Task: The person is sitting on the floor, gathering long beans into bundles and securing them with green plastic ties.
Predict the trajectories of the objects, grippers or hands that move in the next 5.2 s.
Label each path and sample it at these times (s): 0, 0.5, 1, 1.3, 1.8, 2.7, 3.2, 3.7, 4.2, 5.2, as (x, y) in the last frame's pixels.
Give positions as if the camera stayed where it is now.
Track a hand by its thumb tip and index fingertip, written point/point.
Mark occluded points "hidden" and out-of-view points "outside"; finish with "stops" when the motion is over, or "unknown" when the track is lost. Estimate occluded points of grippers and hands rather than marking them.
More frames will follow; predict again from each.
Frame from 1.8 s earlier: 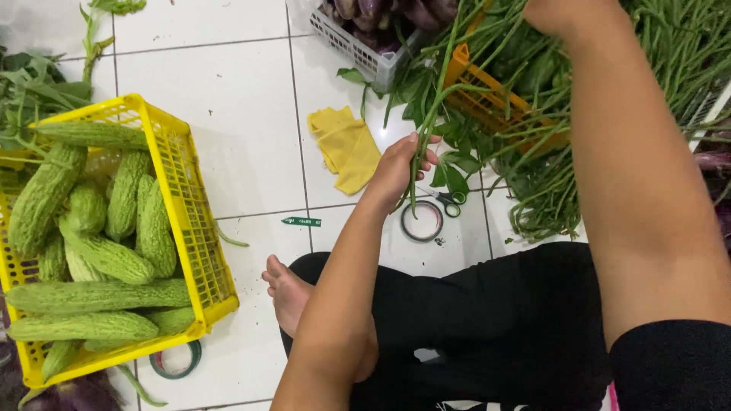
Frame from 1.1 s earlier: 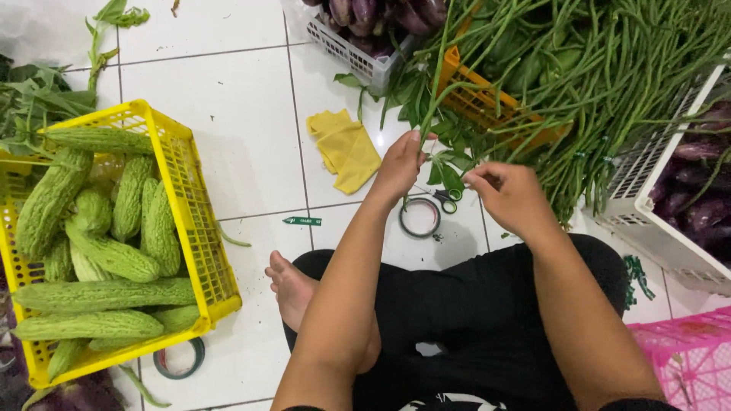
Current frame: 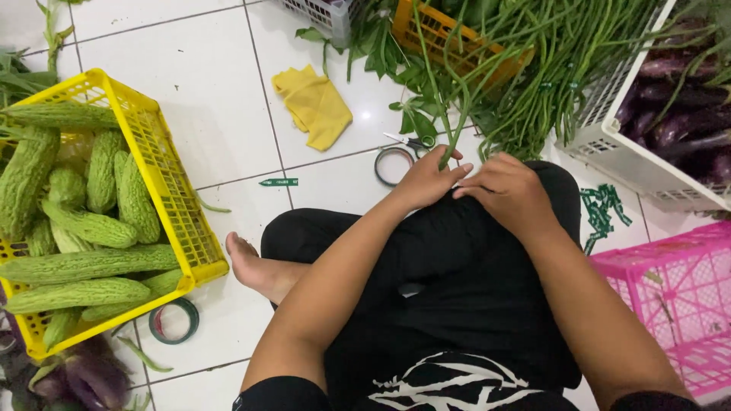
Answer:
bunch of long green beans: (455, 114) (457, 120) (446, 110) (438, 101) (365, 58) (378, 53) (378, 54) (378, 56) (376, 56) (385, 62)
left hand: (464, 168)/(459, 161) (450, 189)/(459, 165) (409, 133)/(419, 137) (407, 170)/(404, 185) (357, 101)/(371, 112) (372, 108)/(385, 119) (375, 107)/(388, 120) (375, 109)/(390, 120) (377, 107)/(391, 116) (384, 109)/(398, 117)
right hand: (458, 183)/(461, 182) (460, 168)/(469, 168) (449, 87)/(434, 122) (443, 45)/(424, 50) (492, 59)/(473, 71) (483, 68)/(473, 81) (471, 78)/(477, 88) (474, 84)/(474, 95) (485, 87)/(481, 103) (442, 96)/(449, 87)

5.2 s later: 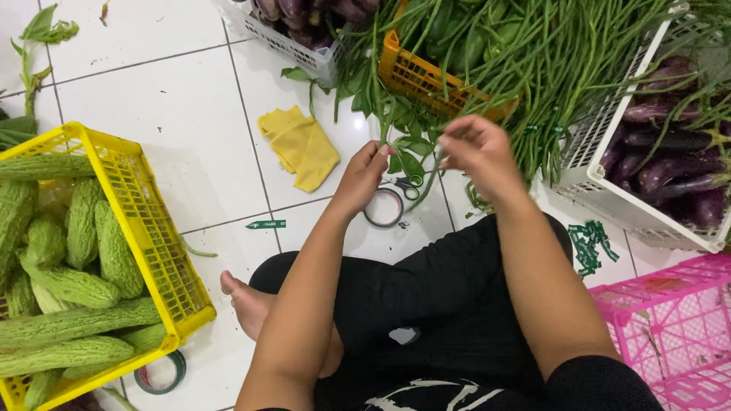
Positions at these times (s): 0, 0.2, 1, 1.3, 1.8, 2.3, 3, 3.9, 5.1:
bunch of long green beans: (383, 103) (394, 106) (433, 147) (486, 146) (507, 122) (447, 104) (452, 117) (444, 113) (351, 91)
left hand: (383, 149)/(396, 155) (402, 155)/(409, 162) (422, 190)/(425, 186) (422, 208)/(430, 201) (419, 187)/(414, 205) (413, 165)/(408, 179) (417, 169)/(417, 189) (417, 163)/(420, 183) (369, 140)/(378, 152)
right hand: (441, 138)/(448, 128) (421, 141)/(429, 128) (450, 102)/(420, 110) (552, 93)/(514, 87) (583, 70)/(547, 37) (416, 136)/(424, 146) (459, 99)/(451, 115) (435, 121)/(446, 128) (438, 88)/(441, 100)

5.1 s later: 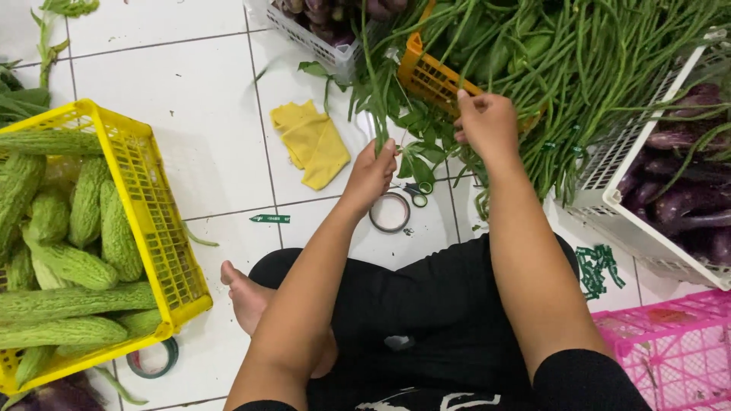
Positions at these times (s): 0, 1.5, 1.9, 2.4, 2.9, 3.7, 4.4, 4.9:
bunch of long green beans: (376, 91) (391, 105) (435, 119) (515, 140) (505, 121) (471, 112) (461, 117) (438, 117)
roll of green tape: (389, 212) (389, 212) (389, 212) (389, 212) (389, 212) (389, 212) (389, 212) (379, 197)
left hand: (389, 142)/(397, 155) (405, 159)/(404, 170) (436, 191)/(441, 187) (438, 215)/(431, 227) (411, 174)/(405, 160) (404, 155)/(400, 164) (401, 155)/(394, 158) (366, 151)/(366, 160)
right hand: (463, 95)/(465, 107) (389, 201)/(393, 204) (458, 101)/(408, 133) (573, 89)/(530, 95) (591, 64)/(564, 61) (475, 108)/(495, 127) (405, 198)/(415, 197) (400, 201)/(405, 192)

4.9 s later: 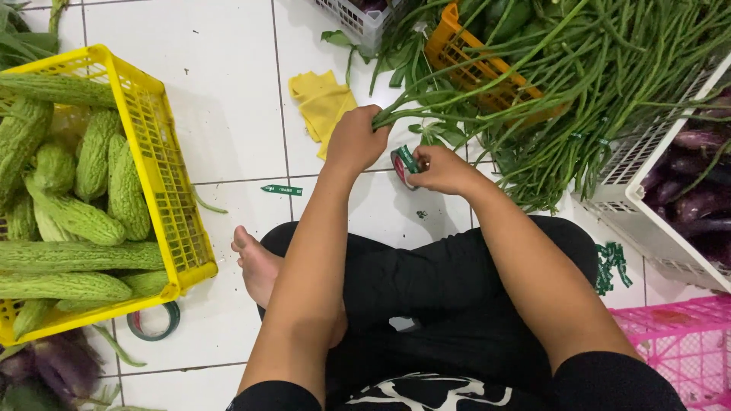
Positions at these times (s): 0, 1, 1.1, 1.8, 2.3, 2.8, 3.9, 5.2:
bunch of long green beans: (463, 91) (473, 100) (473, 100) (468, 98) (462, 93) (463, 96) (469, 100) (479, 90)
roll of green tape: (405, 167) (404, 158) (404, 160) (420, 156) (417, 150) (414, 151) (420, 154) (398, 94)
left hand: (383, 123)/(382, 132) (388, 135)/(390, 135) (387, 136)/(390, 135) (395, 121)/(401, 123) (395, 120)/(395, 135) (395, 113)/(398, 128) (408, 114)/(411, 125) (417, 110)/(423, 109)
right hand: (412, 179)/(417, 170) (400, 142)/(400, 146) (399, 143)/(402, 150) (423, 140)/(415, 148) (416, 140)/(410, 139) (420, 132)/(409, 138) (426, 134)/(412, 131) (444, 115)/(444, 126)

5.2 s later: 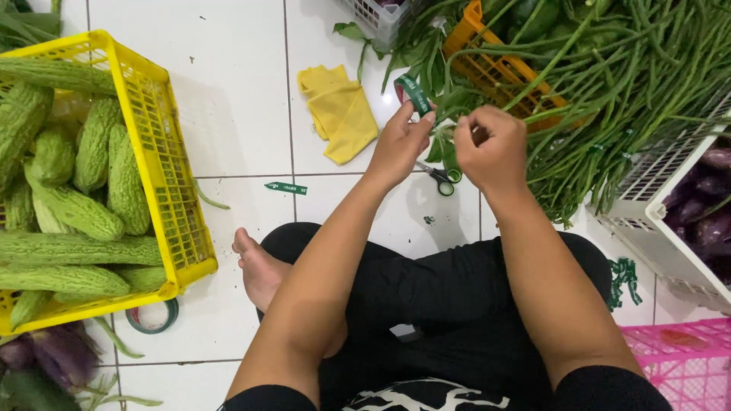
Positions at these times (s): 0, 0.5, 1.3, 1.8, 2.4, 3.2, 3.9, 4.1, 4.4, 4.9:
bunch of long green beans: (497, 97) (513, 93) (499, 100) (488, 100) (483, 101) (483, 100) (471, 102) (466, 107) (468, 112) (471, 121)
roll of green tape: (413, 98) (439, 91) (465, 122) (445, 142) (439, 143) (427, 162) (414, 165) (408, 165) (397, 169) (390, 170)
small scissors: (437, 176) (437, 176) (437, 176) (437, 176) (437, 176) (437, 176) (437, 176) (433, 184) (427, 191) (436, 205)
left hand: (431, 115)/(437, 112) (440, 135)/(419, 120) (437, 134)/(442, 144) (423, 109)/(434, 112) (431, 133)/(423, 123) (423, 132)/(416, 130) (412, 146)/(411, 130) (411, 148)/(411, 132) (410, 150)/(412, 136) (398, 163)/(401, 139)
right hand: (458, 121)/(458, 132) (453, 98)/(453, 87) (469, 139)/(477, 140) (447, 172)/(449, 169) (430, 155)/(434, 138) (422, 147)/(424, 135) (447, 164)/(445, 167) (452, 185)/(451, 180) (447, 185)/(452, 178) (447, 196)/(452, 178)

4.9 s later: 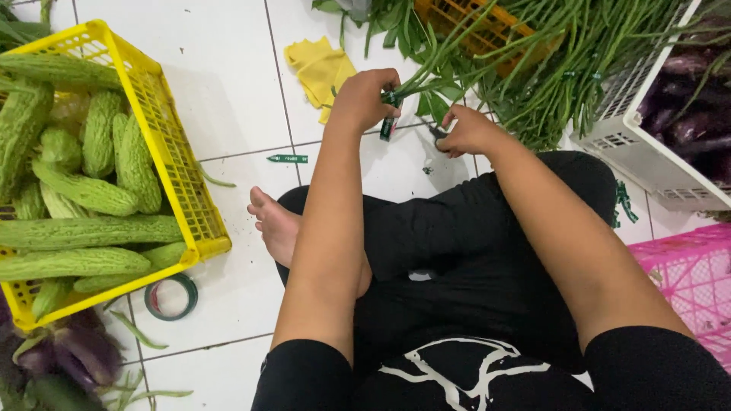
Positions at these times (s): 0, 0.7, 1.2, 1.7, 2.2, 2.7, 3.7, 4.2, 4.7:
bunch of long green beans: (457, 63) (448, 64) (451, 65) (452, 58) (467, 40) (463, 35) (471, 39) (467, 40) (457, 36)
roll of green tape: (387, 126) (389, 137) (389, 138) (390, 135) (397, 116) (404, 111) (410, 124) (412, 133) (415, 145)
small scissors: (437, 134) (432, 120) (433, 116) (440, 113) (442, 121) (438, 145) stops
left hand: (394, 118)/(394, 93) (390, 127)/(397, 102) (394, 130)/(403, 100) (393, 126)/(401, 99) (392, 107)/(403, 84) (403, 89)/(408, 76) (392, 96)/(403, 82) (398, 103)/(404, 84) (413, 86)/(401, 79)
right hand: (445, 148)/(447, 131) (449, 137)/(439, 114) (447, 129)/(437, 110) (455, 120)/(443, 102) (446, 125)/(439, 111) (405, 111)/(407, 114) (409, 111)/(405, 115) (408, 113)/(403, 106) (409, 127)/(404, 129)

